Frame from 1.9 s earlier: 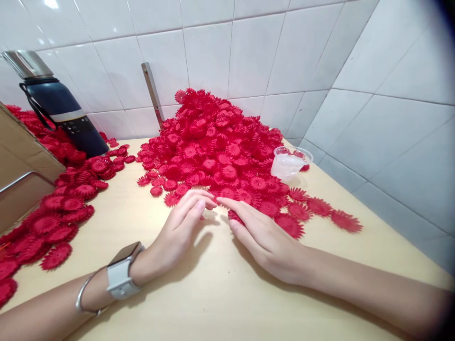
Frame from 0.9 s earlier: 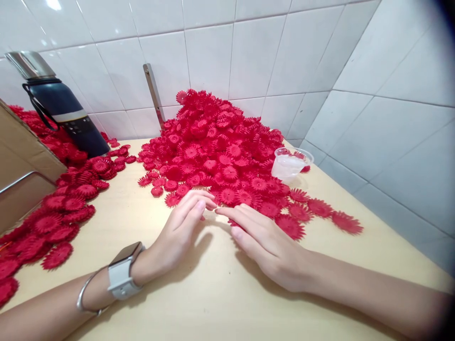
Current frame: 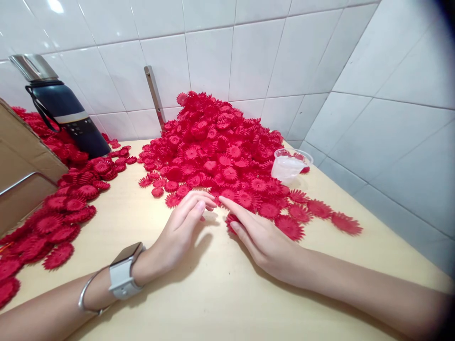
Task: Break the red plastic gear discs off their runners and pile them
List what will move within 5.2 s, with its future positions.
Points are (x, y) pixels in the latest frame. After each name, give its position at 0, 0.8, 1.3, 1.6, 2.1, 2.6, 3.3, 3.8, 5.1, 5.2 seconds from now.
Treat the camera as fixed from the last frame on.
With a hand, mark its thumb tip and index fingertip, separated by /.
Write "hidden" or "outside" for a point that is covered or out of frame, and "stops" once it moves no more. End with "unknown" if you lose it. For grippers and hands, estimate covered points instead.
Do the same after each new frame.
red gear disc stack: (232, 224) (226, 246) (232, 223) (234, 228) (234, 226) (235, 224) (236, 227) (234, 217) (234, 224) (234, 227)
left hand: (203, 202)/(219, 211) (204, 201)/(218, 211) (204, 202)/(218, 211) (203, 201)/(217, 212) (202, 202)/(217, 212) (203, 201)/(217, 212) (204, 201)/(218, 212) (203, 202)/(218, 211) (206, 204)/(218, 215) (212, 210)/(221, 224)
right hand: (233, 224)/(215, 201) (225, 237)/(219, 233) (231, 230)/(214, 211) (233, 229)/(231, 243) (233, 227)/(237, 246) (233, 224)/(239, 243) (230, 229)/(225, 235) (234, 222)/(218, 213) (231, 225)/(221, 231) (231, 229)/(215, 223)

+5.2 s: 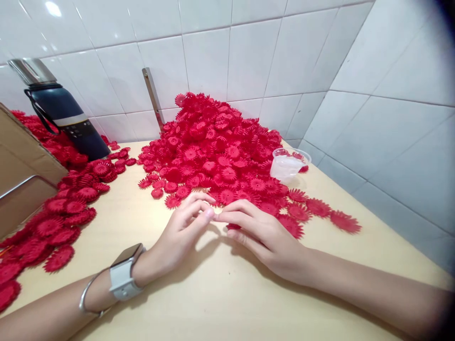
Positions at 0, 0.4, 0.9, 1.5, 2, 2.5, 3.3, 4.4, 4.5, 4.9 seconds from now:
red gear disc stack: (233, 227) (229, 225) (233, 219) (232, 218) (235, 221) (237, 222) (236, 222) (232, 216) stops
left hand: (211, 211)/(220, 224) (226, 230)/(233, 231) (215, 213)/(225, 222) (204, 204)/(218, 211) (204, 204)/(218, 212) (204, 203)/(218, 211) (223, 223)/(227, 225) (219, 221)/(225, 213) (218, 219)/(223, 208) (211, 221)/(213, 220)
right hand: (231, 229)/(215, 224) (232, 237)/(222, 216) (233, 226)/(216, 214) (232, 218)/(228, 228) (231, 224)/(218, 221) (234, 225)/(218, 212) (230, 230)/(219, 214) (225, 223)/(224, 223) stops

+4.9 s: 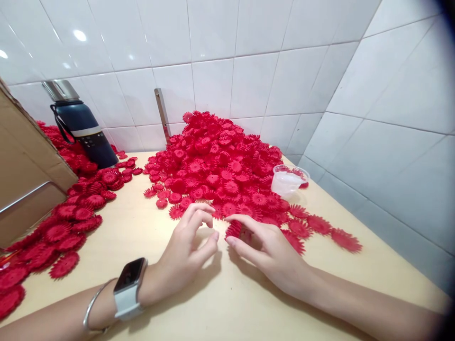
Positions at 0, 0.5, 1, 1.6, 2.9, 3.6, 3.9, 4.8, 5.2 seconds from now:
red gear disc stack: (235, 230) (256, 202) (261, 199) (260, 201) (257, 204) (247, 211) (240, 216) (236, 234) (238, 235)
left hand: (215, 233)/(217, 232) (223, 248)/(231, 246) (227, 255)/(234, 249) (208, 238)/(213, 201) unknown
right hand: (229, 237)/(228, 238) (263, 196)/(248, 201) (267, 191)/(257, 198) (265, 193)/(260, 199) (262, 196)/(256, 202) (247, 210)/(241, 204) (237, 222)/(229, 207) (235, 237)/(221, 232) (235, 227)/(236, 243)

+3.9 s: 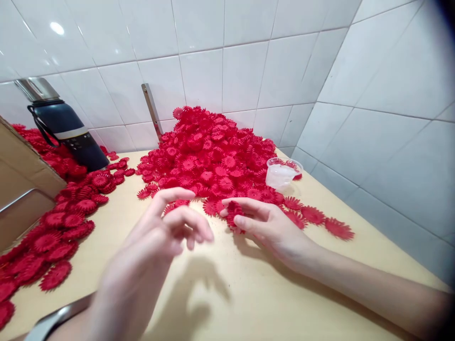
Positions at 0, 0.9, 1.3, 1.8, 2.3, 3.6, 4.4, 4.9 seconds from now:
red gear disc stack: (235, 214) (232, 232) (234, 233) (236, 234) (234, 239) (223, 240) stops
right hand: (232, 220)/(224, 205) (231, 235)/(217, 230) (231, 225)/(232, 241) (231, 236)/(221, 241) (226, 250)/(225, 235) (226, 239)/(230, 246) (225, 238)/(227, 246) (223, 239)/(227, 242)

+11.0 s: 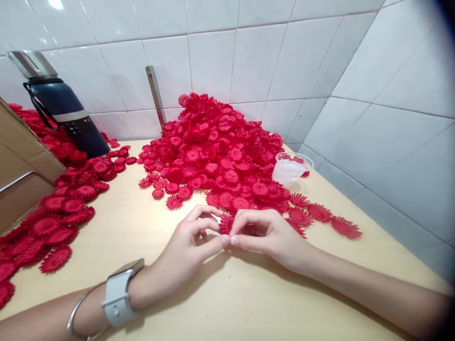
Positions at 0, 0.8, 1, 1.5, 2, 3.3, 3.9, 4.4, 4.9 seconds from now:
red gear disc stack: (226, 225) (224, 234) (225, 234) (214, 227) (202, 224) (198, 229) (199, 231) (200, 235) (200, 238)
thin red gear disc: hidden hidden hidden (225, 225) (244, 210) (230, 232) (231, 239) (234, 236) (235, 240)
left hand: (229, 237)/(229, 246) (223, 242)/(228, 250) (224, 242)/(229, 251) (210, 228)/(207, 237) (204, 224)/(198, 236) (227, 228)/(222, 238) (227, 231)/(224, 240) (229, 236)/(231, 238) (226, 239)/(230, 245)
right hand: (229, 243)/(232, 245) (231, 241)/(237, 245) (233, 242)/(238, 245) (240, 221)/(247, 227) (251, 206)/(256, 213) (232, 231)/(244, 251) (232, 239)/(243, 256) (231, 234)/(248, 259) (231, 244)/(229, 253)

